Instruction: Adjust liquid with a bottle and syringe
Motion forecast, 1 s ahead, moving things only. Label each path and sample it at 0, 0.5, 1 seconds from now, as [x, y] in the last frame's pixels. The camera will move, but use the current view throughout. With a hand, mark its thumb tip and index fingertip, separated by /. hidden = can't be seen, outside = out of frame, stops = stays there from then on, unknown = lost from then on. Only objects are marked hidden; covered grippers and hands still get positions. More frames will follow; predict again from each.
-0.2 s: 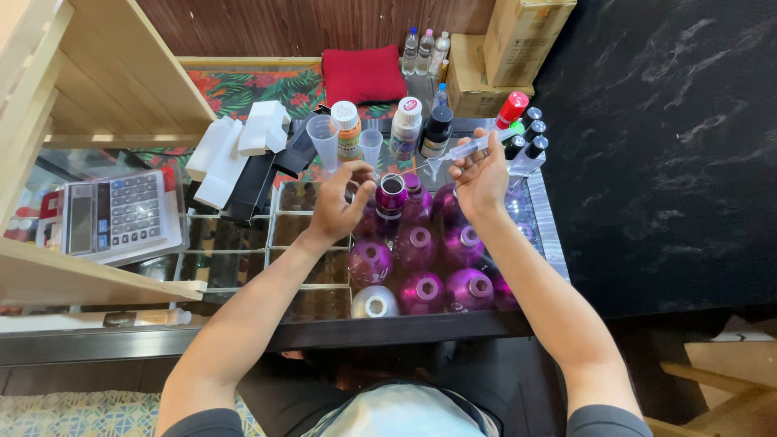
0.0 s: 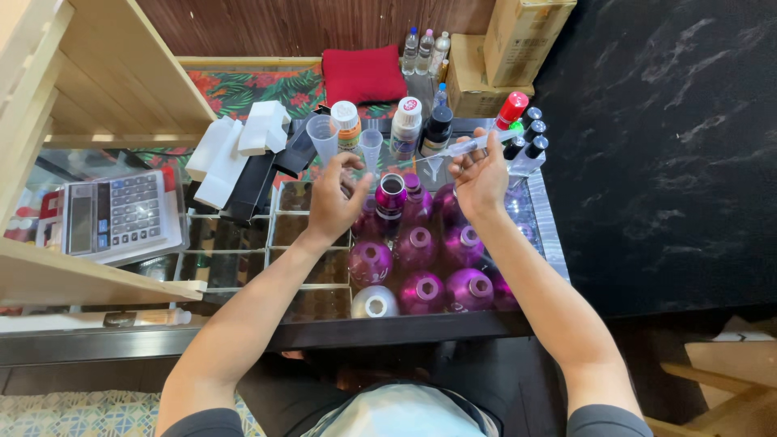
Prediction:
small clear measuring cylinder: [370, 148] [370, 148] [370, 166]
left hand: [369, 175]/[357, 162] [374, 183]/[357, 144] [373, 179]/[363, 154]

